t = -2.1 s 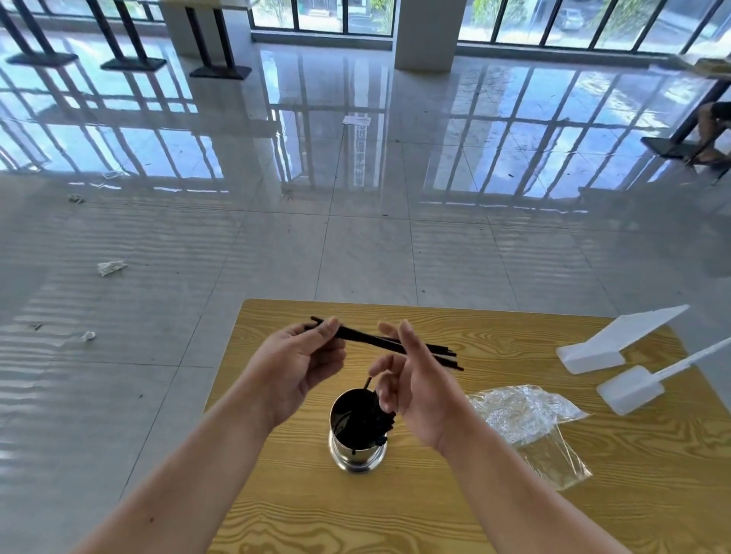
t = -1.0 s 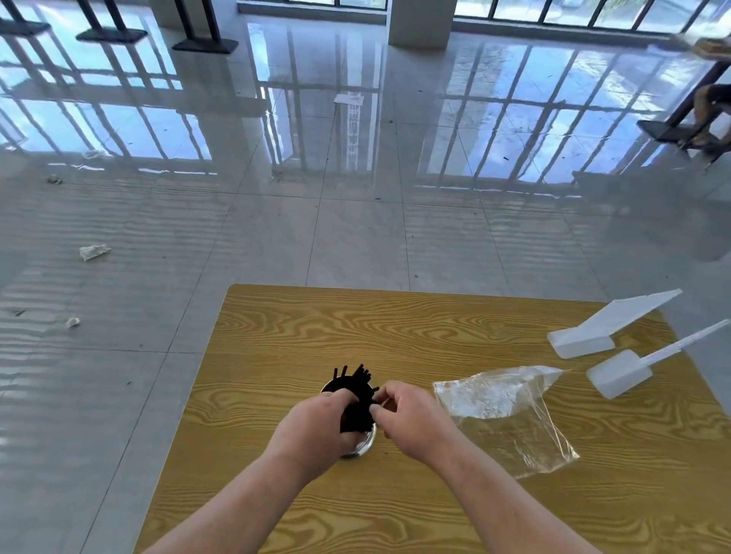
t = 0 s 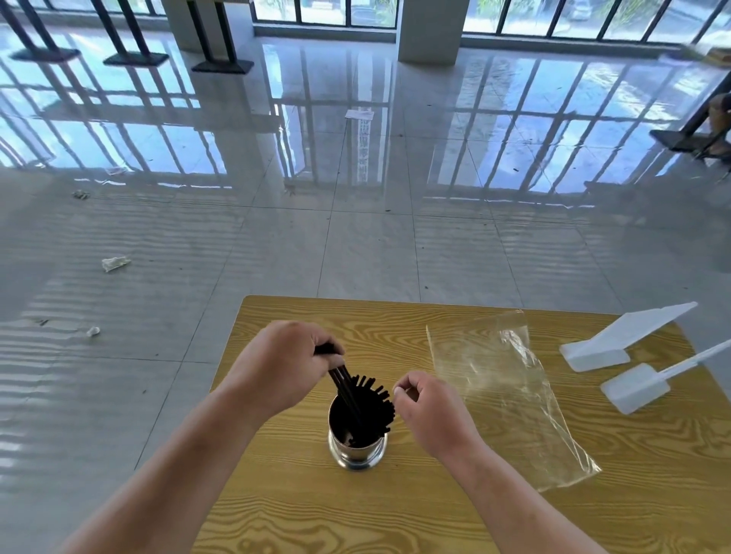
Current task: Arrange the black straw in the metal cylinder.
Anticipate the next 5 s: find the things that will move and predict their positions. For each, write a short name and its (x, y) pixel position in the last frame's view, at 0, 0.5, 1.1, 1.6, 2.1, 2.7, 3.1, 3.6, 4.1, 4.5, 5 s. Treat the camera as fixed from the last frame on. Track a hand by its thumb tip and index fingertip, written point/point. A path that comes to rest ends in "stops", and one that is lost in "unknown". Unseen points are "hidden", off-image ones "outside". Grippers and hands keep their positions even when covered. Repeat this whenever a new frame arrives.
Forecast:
bunch of black straws: (343, 383) (347, 329) (386, 383) hidden hidden hidden hidden hidden hidden hidden hidden
bunch of black straws: hidden hidden hidden hidden hidden (343, 397) (331, 356) (375, 343) (381, 385) hidden hidden
left hand: (340, 358)/(342, 354) (308, 320)/(312, 318) (348, 404)/(343, 395) (380, 457)/(375, 427) (368, 413)/(368, 413) (343, 375)/(342, 372) (317, 338)/(319, 329) (316, 352)/(324, 350) (339, 396)/(328, 379) (363, 399)/(356, 377) (367, 392)/(369, 380)
right hand: (398, 390)/(394, 403) (393, 391)/(384, 382) (388, 348)/(393, 381) (388, 410)/(388, 417) (390, 405)/(387, 406) (402, 393)/(395, 401) (408, 387)/(402, 395) (388, 336)/(368, 349) (375, 364)/(385, 390) (382, 397)/(387, 378) (390, 400)/(392, 386)

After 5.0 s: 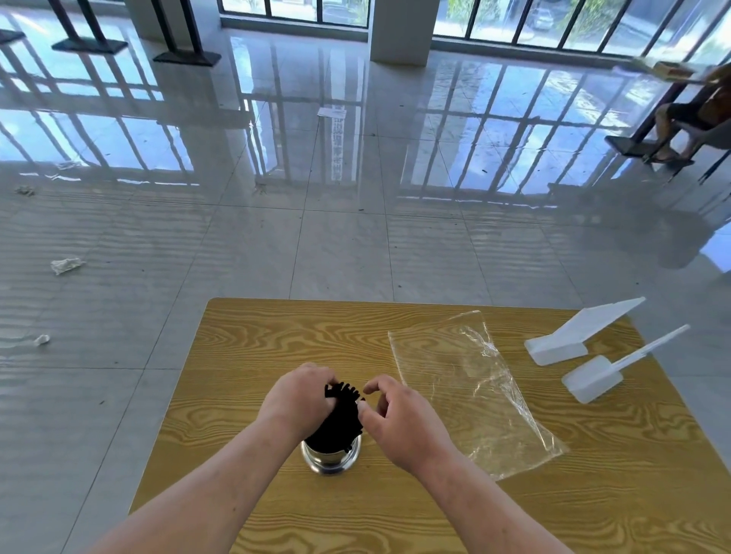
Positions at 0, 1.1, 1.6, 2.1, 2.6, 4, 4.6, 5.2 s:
bunch of black straws: hidden (304, 384) (310, 372) (290, 352) (282, 339) hidden hidden hidden
single black straw: hidden (333, 407) (323, 389) (392, 362) (380, 350) hidden hidden hidden
left hand: (336, 395)/(338, 383) (306, 358)/(308, 354) (309, 349)/(309, 343) (252, 330)/(252, 330) (232, 351)/(230, 355) (336, 405)/(321, 368) (345, 412)/(345, 401) (333, 403)/(338, 405)
right hand: (358, 402)/(361, 388) (360, 390)/(357, 399) (336, 391)/(343, 408) (395, 345)/(378, 331) (373, 349)/(373, 345) (347, 380)/(356, 366) (356, 406)/(351, 415) (358, 403)/(355, 404)

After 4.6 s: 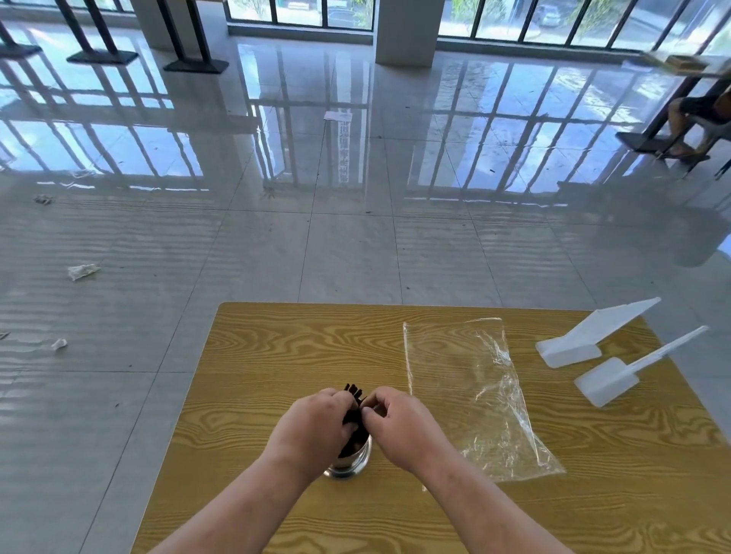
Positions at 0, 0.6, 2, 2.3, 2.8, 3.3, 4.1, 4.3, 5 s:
bunch of black straws: hidden hidden (331, 379) (324, 328) (382, 346) (372, 384) hidden hidden hidden
left hand: (355, 416)/(354, 405) (343, 407)/(348, 409) (314, 347)/(317, 344) (274, 309)/(277, 302) (321, 371)/(324, 363) (331, 423)/(313, 406) (332, 419)/(341, 420) (329, 406)/(339, 408) (282, 341)/(282, 337)
right hand: (365, 410)/(361, 419) (368, 407)/(365, 407) (391, 391)/(382, 398) (405, 384)/(395, 387) (392, 317)/(372, 337) (370, 363)/(370, 387) (368, 392)/(367, 389) (371, 391)/(369, 390) (382, 381)/(377, 395)

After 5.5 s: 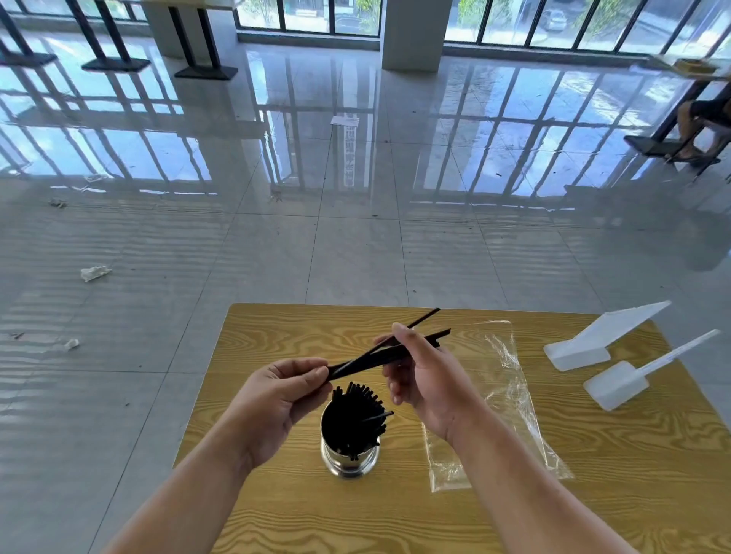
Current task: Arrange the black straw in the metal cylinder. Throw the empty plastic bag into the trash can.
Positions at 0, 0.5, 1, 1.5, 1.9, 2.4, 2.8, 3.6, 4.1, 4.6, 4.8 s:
bunch of black straws: (379, 356) (371, 400) hidden hidden hidden hidden hidden hidden hidden hidden hidden
clear plastic bag: (485, 404) (485, 404) (485, 404) (485, 404) (476, 403) (505, 438) (538, 455) outside outside outside outside
left hand: (323, 381)/(327, 372) (332, 392)/(326, 381) (450, 383)/(435, 343) (495, 430)/(471, 369) (476, 422)/(436, 369) (478, 418)/(472, 394) (545, 503)/(549, 468) outside/(619, 550) outside outside outside
right hand: (392, 327)/(372, 343) (359, 388)/(368, 400) (464, 378)/(469, 365) (515, 395)/(549, 371) (506, 408)/(531, 392) (550, 445)/(545, 420) (541, 443)/(534, 432) outside outside outside outside

